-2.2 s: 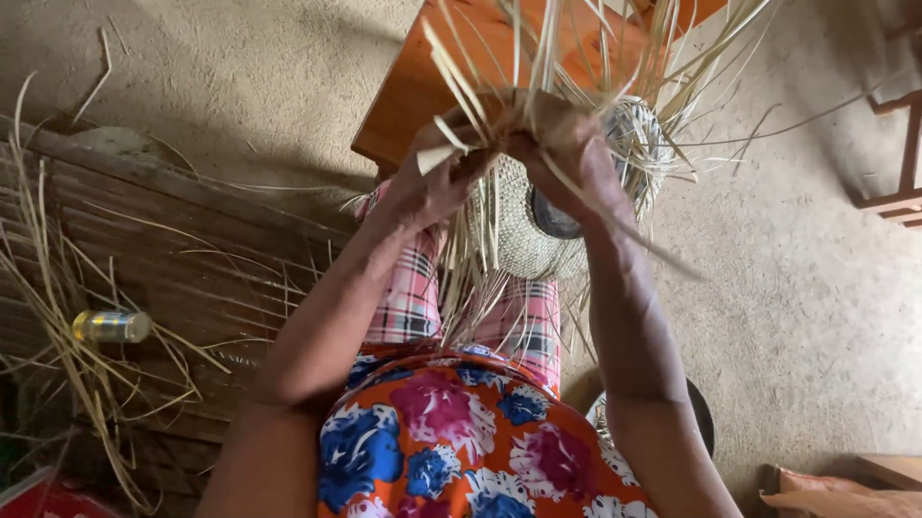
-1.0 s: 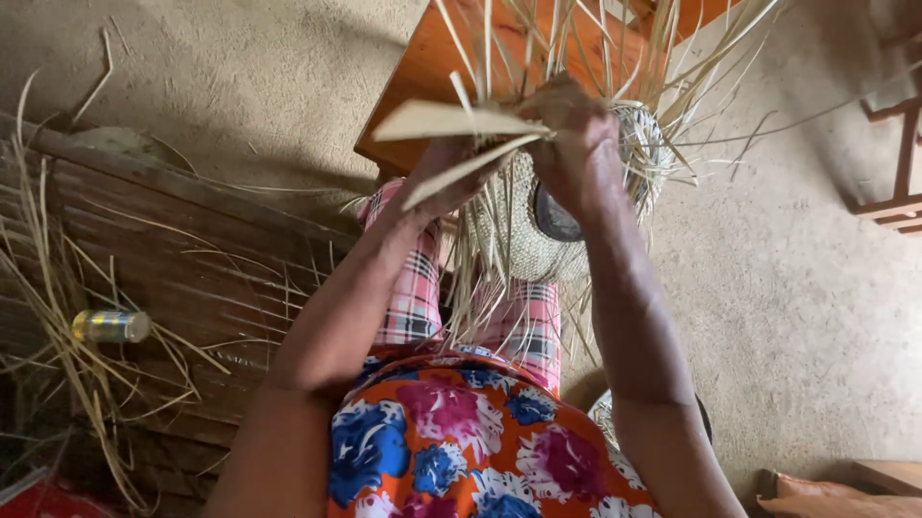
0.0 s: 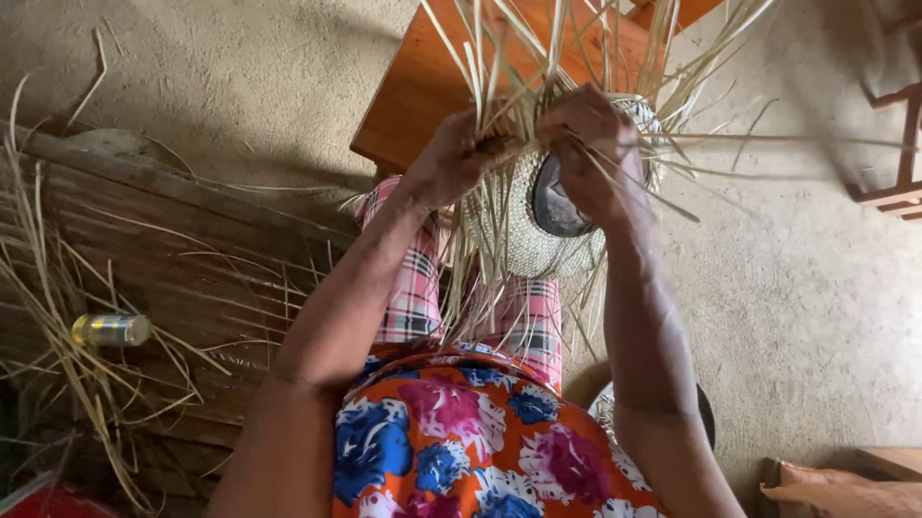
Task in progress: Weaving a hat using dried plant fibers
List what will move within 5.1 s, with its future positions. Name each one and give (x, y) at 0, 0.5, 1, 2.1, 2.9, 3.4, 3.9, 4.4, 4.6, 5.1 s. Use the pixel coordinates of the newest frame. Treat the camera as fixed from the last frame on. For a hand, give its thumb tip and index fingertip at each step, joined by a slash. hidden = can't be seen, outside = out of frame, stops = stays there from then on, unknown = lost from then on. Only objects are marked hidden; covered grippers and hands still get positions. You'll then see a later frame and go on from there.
partly woven straw hat on dark mold: (555, 190) (556, 187) (559, 189) (553, 184) (545, 184) (550, 186) (543, 185) (549, 187) (564, 181) (587, 196)
left hand: (504, 149)/(513, 145) (510, 139)/(517, 138) (508, 147)/(510, 156) (514, 146)/(520, 130) (519, 141)/(520, 136) (535, 142)/(519, 151) (514, 137)/(536, 117) (511, 141)/(523, 136) (514, 140)/(503, 147) (532, 149)/(517, 146)
right hand: (542, 127)/(537, 135) (523, 114)/(523, 117) (520, 153)/(525, 154) (532, 95)/(535, 108) (536, 106)/(545, 107) (547, 147)/(539, 147) (548, 87)/(553, 98) (551, 100)/(544, 120) (548, 167)/(543, 183) (577, 149)/(570, 162)

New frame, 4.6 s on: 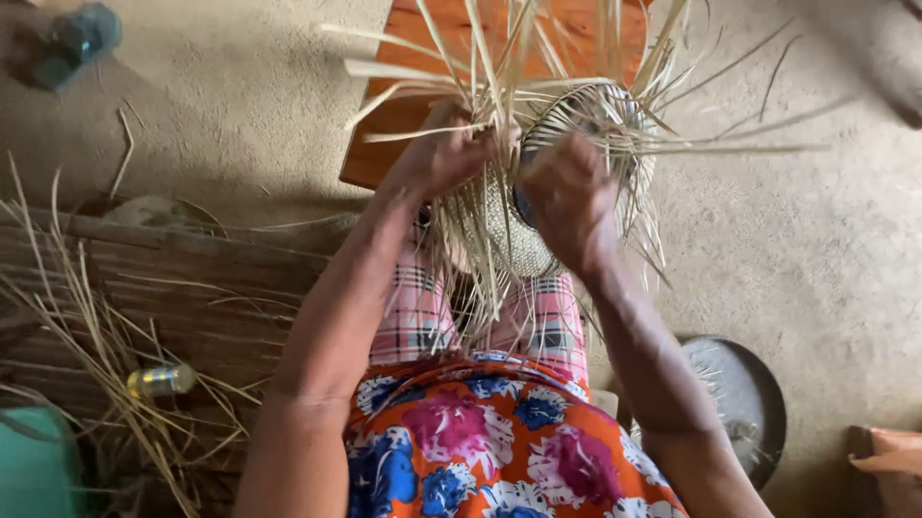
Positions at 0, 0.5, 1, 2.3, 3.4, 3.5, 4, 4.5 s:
partly woven straw hat on dark mold: (555, 176) (584, 185) (588, 181) (595, 174) (559, 187) (561, 183) (543, 189) (544, 194)
left hand: (499, 143)/(488, 152) (519, 148)/(504, 147) (526, 155)/(534, 137) (547, 134)/(522, 147) (450, 162)/(452, 136) (440, 184)/(433, 167) (442, 186)/(427, 206) (463, 195)/(454, 205)
right hand: (534, 166)/(532, 182) (563, 141)/(558, 155) (572, 141)/(562, 146) (545, 135)/(546, 130) (419, 235)/(397, 223) (420, 237)/(396, 226) (530, 142)/(525, 141) (546, 165)/(534, 127)

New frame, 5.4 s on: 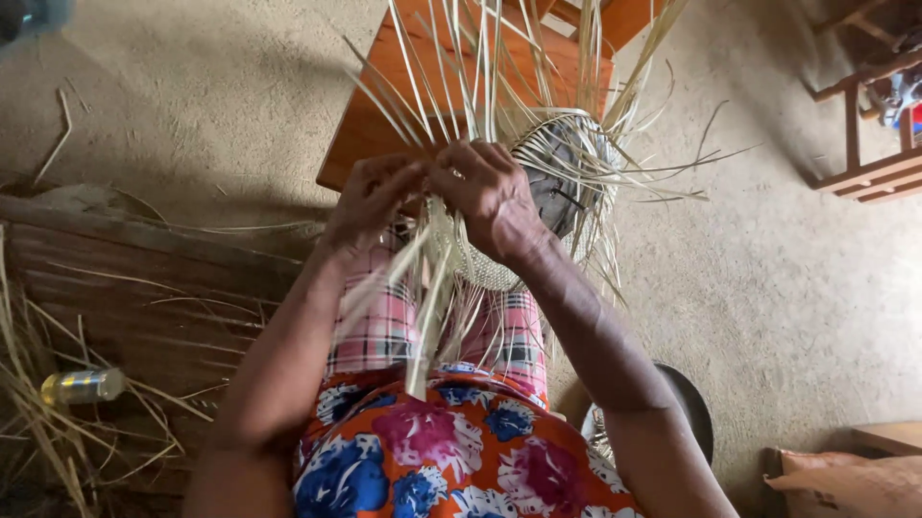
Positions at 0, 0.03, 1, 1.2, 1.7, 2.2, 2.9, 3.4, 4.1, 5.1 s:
left hand: (425, 174)/(423, 200) (430, 177)/(427, 200) (414, 152)/(435, 146) (456, 164)/(448, 182) (453, 174)/(444, 190) (447, 171)/(444, 171) (456, 171)/(458, 177) (459, 160)/(465, 151) stops
right hand: (437, 179)/(441, 184) (434, 183)/(439, 187) (439, 152)/(450, 146) (454, 179)/(455, 175) (462, 174)/(471, 167) (463, 167)/(482, 104) (473, 173)/(471, 165) (458, 144)/(483, 134) (472, 137)/(497, 143) (473, 148)/(490, 154)

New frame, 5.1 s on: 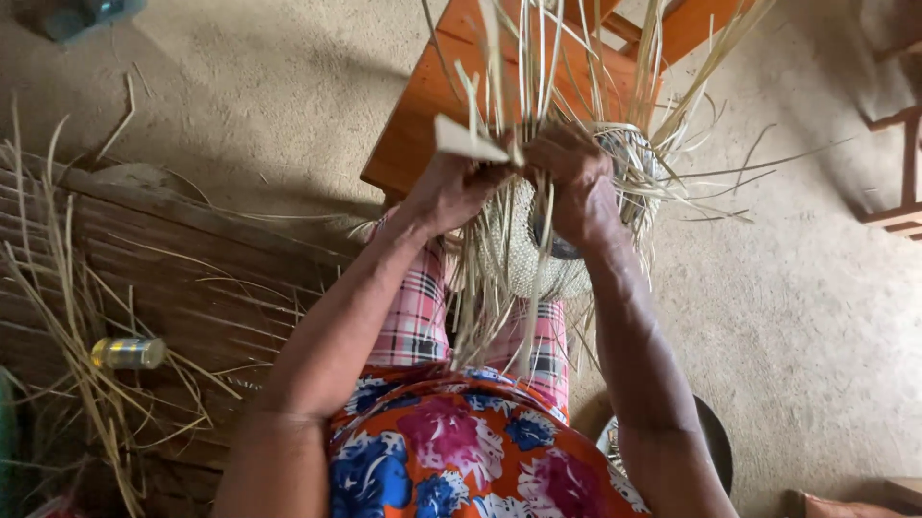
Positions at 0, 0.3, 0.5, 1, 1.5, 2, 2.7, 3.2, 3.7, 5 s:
partly woven straw hat on dark mold: (559, 209) (557, 206) (557, 210) (556, 211) (552, 210) (547, 205) (549, 207) (552, 210) (550, 206) (577, 210)
left hand: (500, 166)/(504, 165) (502, 172)/(492, 167) (511, 171)/(491, 182) (514, 163)/(515, 163) (505, 175)/(485, 185) (522, 155)/(496, 169) (527, 162)/(530, 145) (527, 157)/(517, 159) (537, 159)/(532, 159) (561, 164)/(523, 166)
right hand: (514, 160)/(530, 167) (517, 194)/(518, 191) (533, 192)/(526, 186) (521, 142)/(532, 152) (523, 182)/(524, 181) (530, 164)/(530, 164) (539, 154)/(533, 168) (542, 137)/(548, 142) (546, 113)/(552, 127) (594, 173)/(592, 189)

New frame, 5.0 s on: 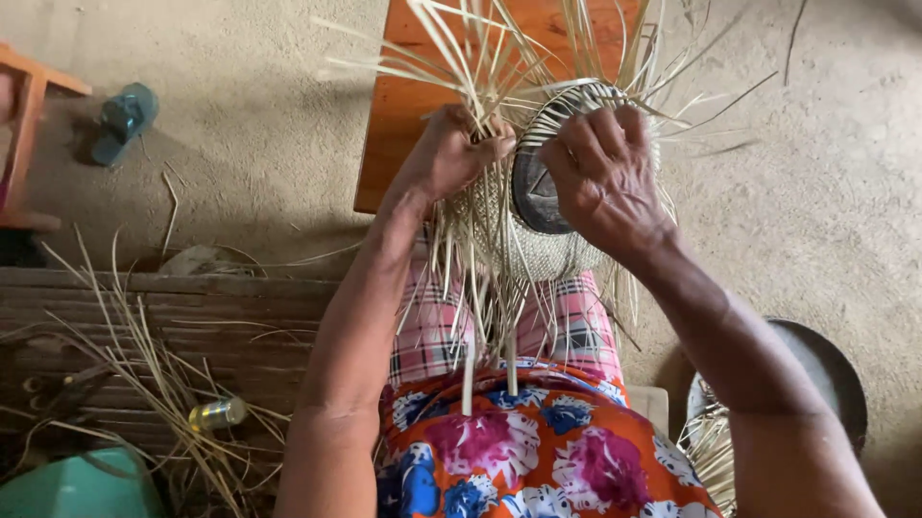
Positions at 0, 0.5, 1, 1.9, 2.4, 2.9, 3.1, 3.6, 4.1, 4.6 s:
partly woven straw hat on dark mold: (555, 178) (558, 182) (561, 171) (551, 169) (559, 177) (571, 167) (564, 170) (581, 170) (544, 185) (544, 189)
left hand: (525, 137)/(487, 152) (509, 138)/(503, 142) (511, 120)/(502, 112) (482, 137)/(456, 180) (474, 178)/(469, 214) (483, 190)/(477, 206) (497, 171)/(486, 180) (505, 164)/(504, 168) (486, 169)/(481, 183) (513, 162)/(502, 152)

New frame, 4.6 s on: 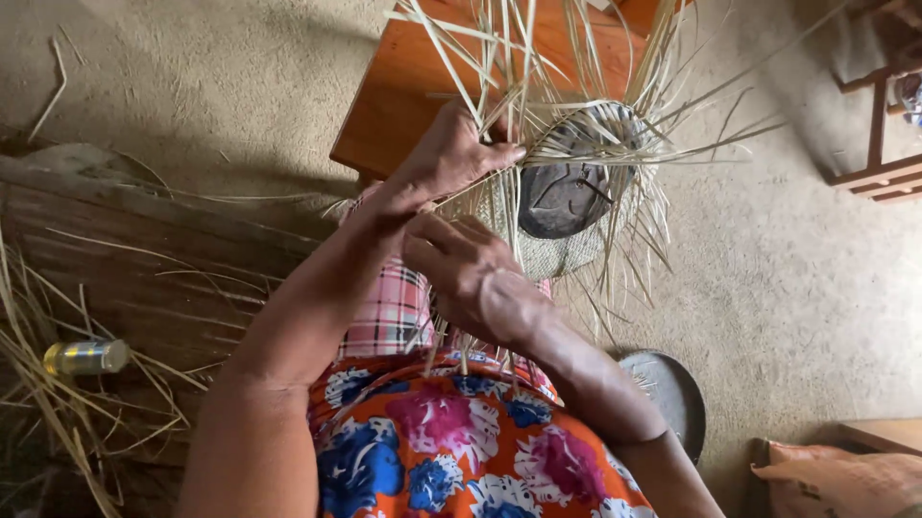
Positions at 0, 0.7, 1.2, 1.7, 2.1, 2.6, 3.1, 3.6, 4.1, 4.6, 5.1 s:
partly woven straw hat on dark mold: (555, 184) (558, 179) (537, 175) (540, 177) (529, 183) (547, 175) (541, 177) (543, 180) (549, 181) (549, 183) (543, 185)
left hand: (519, 152)/(512, 139) (436, 198)/(413, 200) (442, 216)/(430, 228) (435, 210)/(438, 209) (433, 206)/(430, 214) (433, 214)/(441, 219) (448, 204)/(452, 199) (452, 196)/(451, 188) (461, 194)/(464, 175) (460, 191)/(460, 194) (462, 198)/(468, 191)
right hand: (435, 265)/(407, 254) (419, 265)/(398, 250) (491, 234)/(480, 223) (466, 174)/(442, 170) (537, 136)/(547, 135) (436, 204)/(441, 203) (443, 179)/(447, 173) (434, 181)/(439, 180) (448, 175)/(455, 172) (461, 180)/(462, 171) (478, 201)/(478, 170)

